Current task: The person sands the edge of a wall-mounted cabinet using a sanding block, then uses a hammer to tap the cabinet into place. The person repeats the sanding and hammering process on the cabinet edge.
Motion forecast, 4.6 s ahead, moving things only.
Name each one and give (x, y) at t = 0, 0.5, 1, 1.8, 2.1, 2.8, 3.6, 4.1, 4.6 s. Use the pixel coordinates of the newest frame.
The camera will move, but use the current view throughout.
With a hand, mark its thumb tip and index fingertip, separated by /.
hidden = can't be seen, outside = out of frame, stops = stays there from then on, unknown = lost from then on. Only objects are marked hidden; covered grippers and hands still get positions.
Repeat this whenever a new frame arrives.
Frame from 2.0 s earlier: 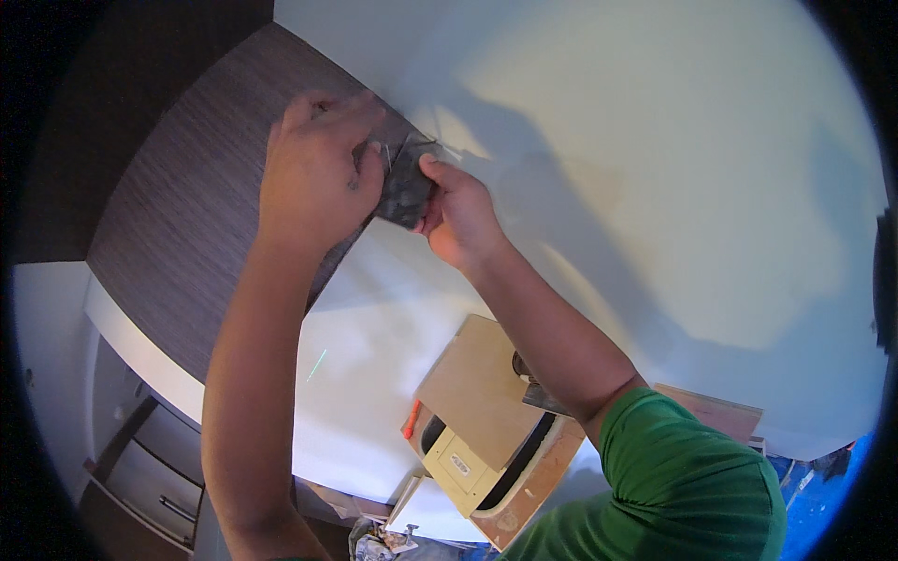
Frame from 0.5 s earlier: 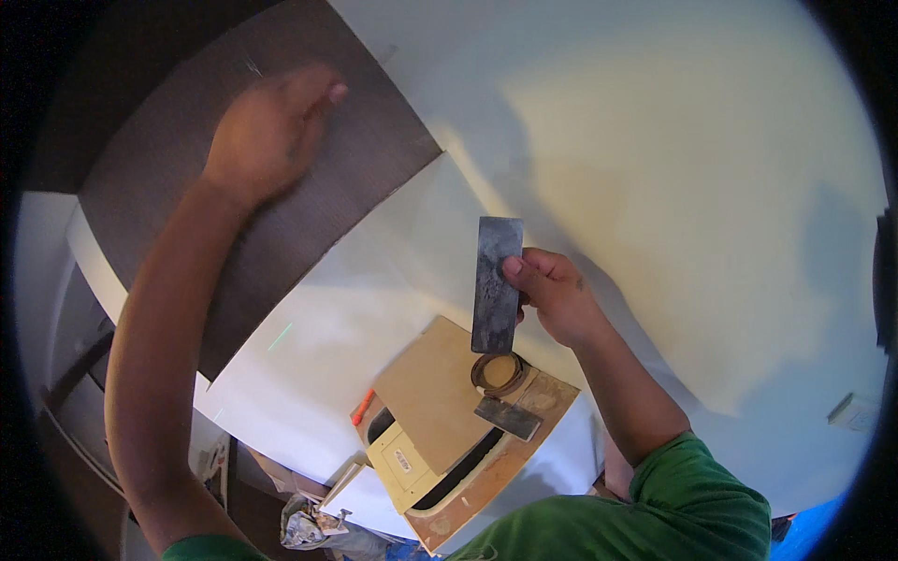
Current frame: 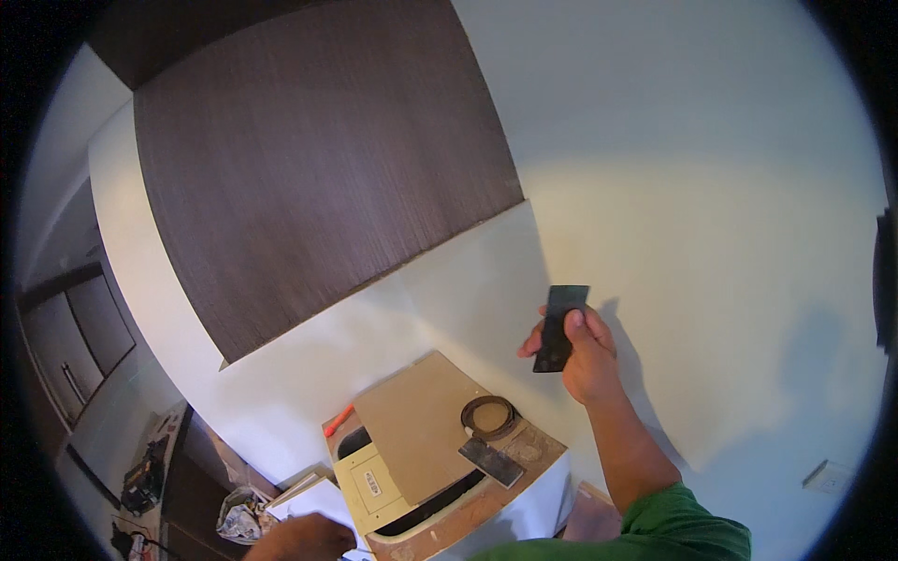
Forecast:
flat dark rectangular sanding block / blade: (560, 328) (588, 312) (568, 366) (494, 499) (460, 527) (460, 530) hidden hidden (448, 534)
left hand: (354, 544)/(354, 538) outside outside outside outside (346, 555)/outside outside unknown
right hand: (581, 313)/(552, 313) (568, 301)/(572, 308) (537, 367)/(545, 365) (484, 487)/(489, 487) (455, 516)/(464, 520) (456, 522)/(476, 527) (427, 558)/(443, 554) outside outside

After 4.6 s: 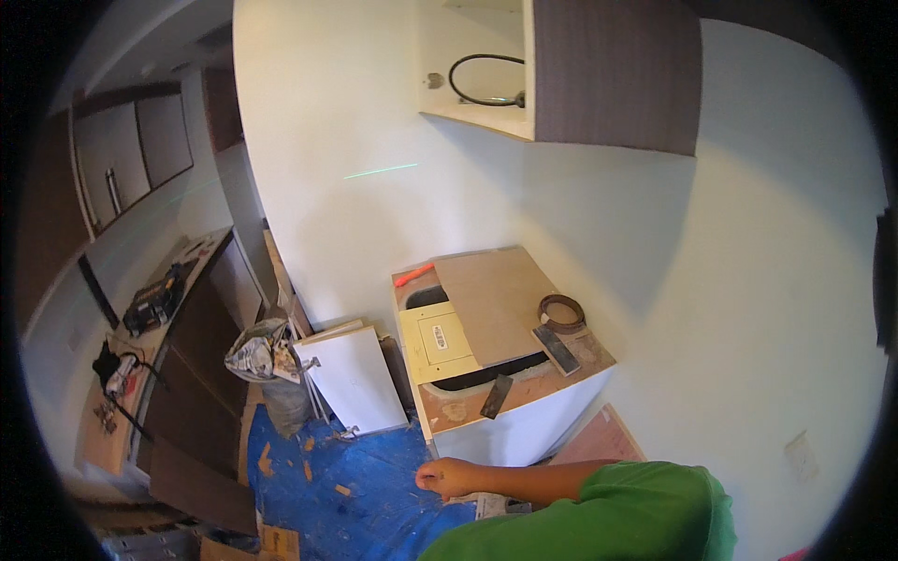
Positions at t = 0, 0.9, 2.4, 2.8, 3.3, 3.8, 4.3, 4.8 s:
claw hammer with teal handle: hidden hidden (693, 232) (678, 225) (678, 221) (683, 219) (667, 229) (639, 233)
left hand: outside outside (626, 49)/(628, 19) (634, 54)/(630, 20) stops
right hand: (418, 485)/(423, 487) (405, 491)/(412, 489) (663, 213)/(672, 207) (648, 206)/(662, 206) (646, 201)/(657, 201) (645, 206)/(655, 203) (628, 208)/(638, 202) (603, 209)/(613, 199)

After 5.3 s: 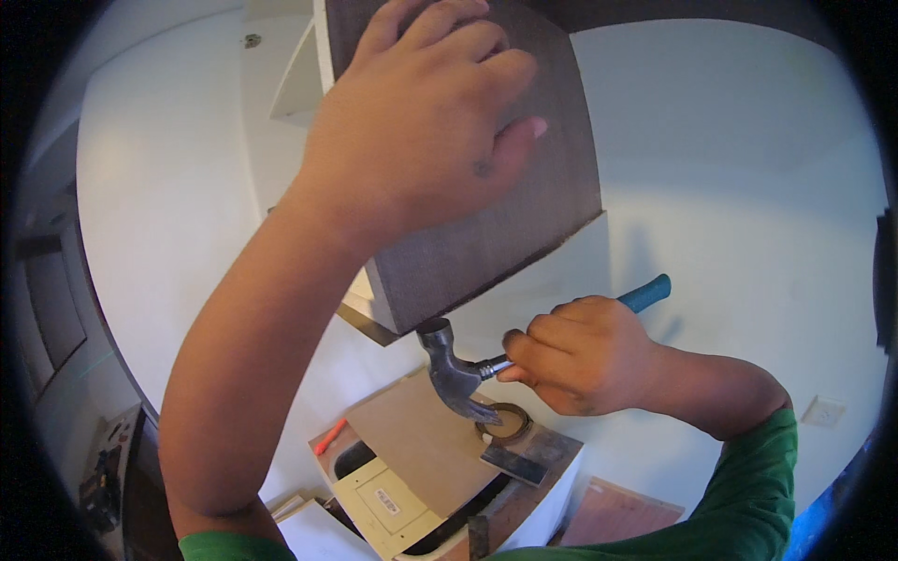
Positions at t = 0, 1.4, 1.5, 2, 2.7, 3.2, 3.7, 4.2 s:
claw hammer with teal handle: (540, 346) (506, 347) (501, 346) (472, 331) (477, 328) (523, 354) (584, 378) (611, 381)
left hand: (524, 117)/(505, 68) (509, 267)/(512, 200) (508, 266)/(512, 204) (503, 267)/(518, 224) (496, 265)/(519, 217) (506, 281)/(536, 220) (517, 253)/(539, 202) (575, 213)/(576, 179)
right hand: (522, 381)/(529, 351) (535, 334)/(499, 344) (529, 334)/(495, 341) (492, 329)/(466, 331) (494, 319)/(463, 317) (557, 344)/(523, 350) (600, 357)/(577, 376) (625, 362)/(604, 380)

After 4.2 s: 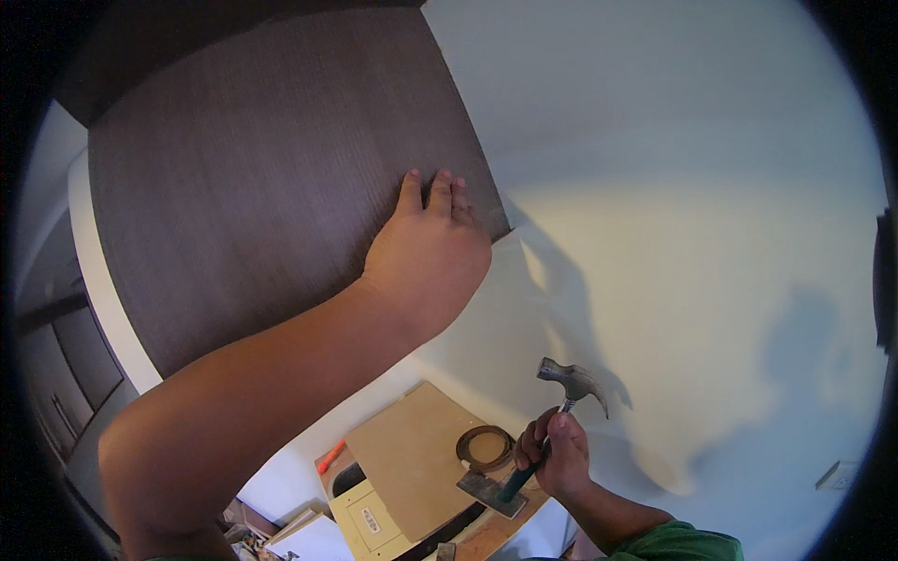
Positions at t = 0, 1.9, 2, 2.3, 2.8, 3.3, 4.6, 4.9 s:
claw hammer with teal handle: (546, 438) (682, 438) (697, 429) (697, 226) (609, 189) (643, 234) hidden hidden
left hand: (451, 247)/(454, 200) (474, 258)/(477, 228) (467, 258)/(472, 230) outside outside outside unknown
right hand: (564, 415)/(540, 434) (710, 419)/(676, 440) (733, 404)/(699, 430) (772, 191)/(724, 244) (649, 147)/(621, 199) (714, 201)/(678, 252) outside outside

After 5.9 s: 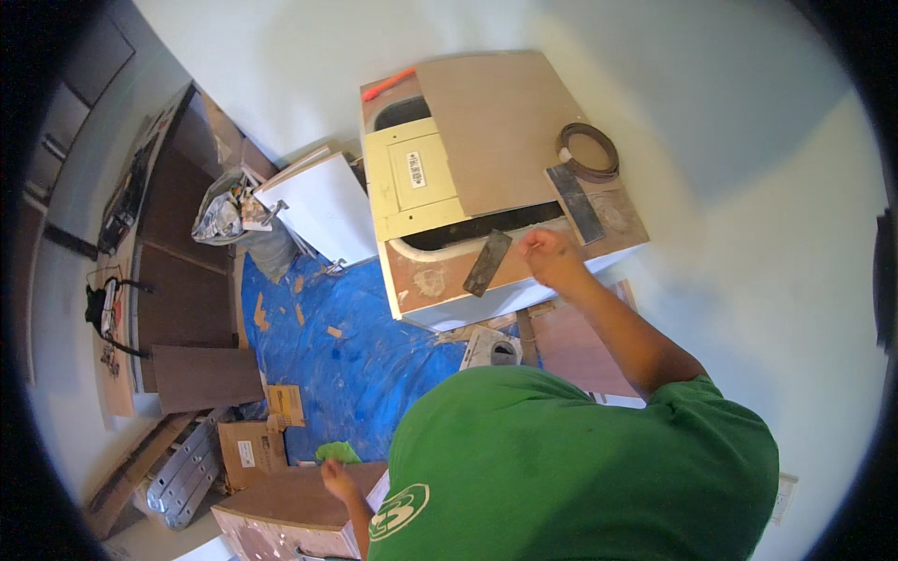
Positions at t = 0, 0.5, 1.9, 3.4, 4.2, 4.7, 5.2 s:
flat dark rectangular sanding block / blade: (487, 262) (490, 264) (514, 155) hidden hidden hidden hidden
left hand: (332, 459)/(335, 462) (427, 280)/(422, 279) (484, 171)/(481, 171) unknown
right hand: (514, 255)/(518, 256) (481, 285)/(476, 310) (542, 154)/(516, 157) unknown

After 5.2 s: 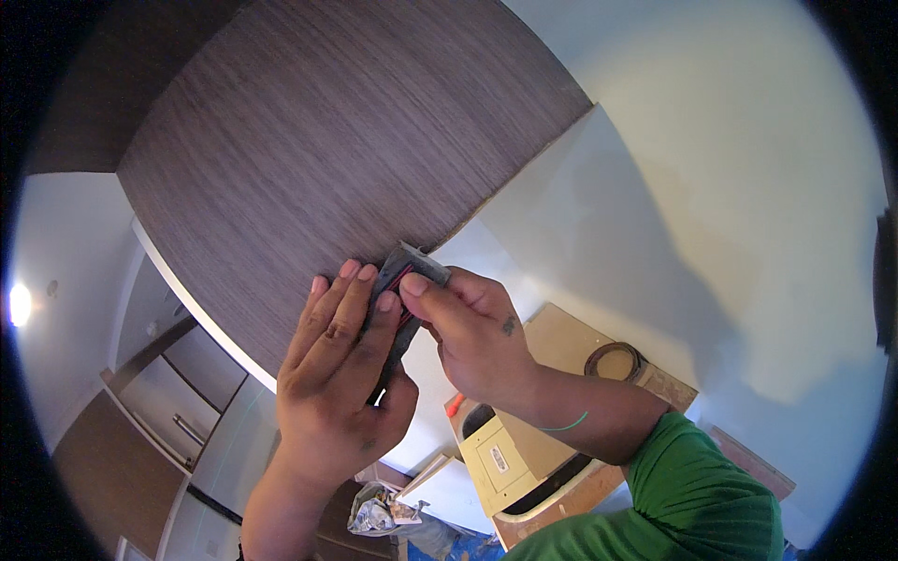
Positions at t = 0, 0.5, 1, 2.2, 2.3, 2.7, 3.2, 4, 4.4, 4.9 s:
flat dark rectangular sanding block / blade: (397, 300) (406, 279) (424, 262) (448, 246) (450, 245) (462, 220) (471, 225) (494, 195) (502, 176) (507, 183)
left hand: (375, 365)/(394, 295) (386, 347)/(398, 279) (403, 330)/(417, 261) (438, 319)/(457, 253) (442, 317)/(461, 251) (464, 297)/(483, 235) (466, 303)/(482, 243) (497, 272)/(513, 216) (510, 254)/(525, 198) (501, 268)/(517, 209)
right hand: (415, 275)/(392, 298) (426, 247)/(400, 278) (444, 234)/(418, 266) (467, 227)/(441, 249) (470, 225)/(443, 246) (483, 201)/(454, 218) (492, 210)/(468, 226) (510, 181)/(484, 199) (518, 165)/(493, 181) (523, 179)/(500, 193)

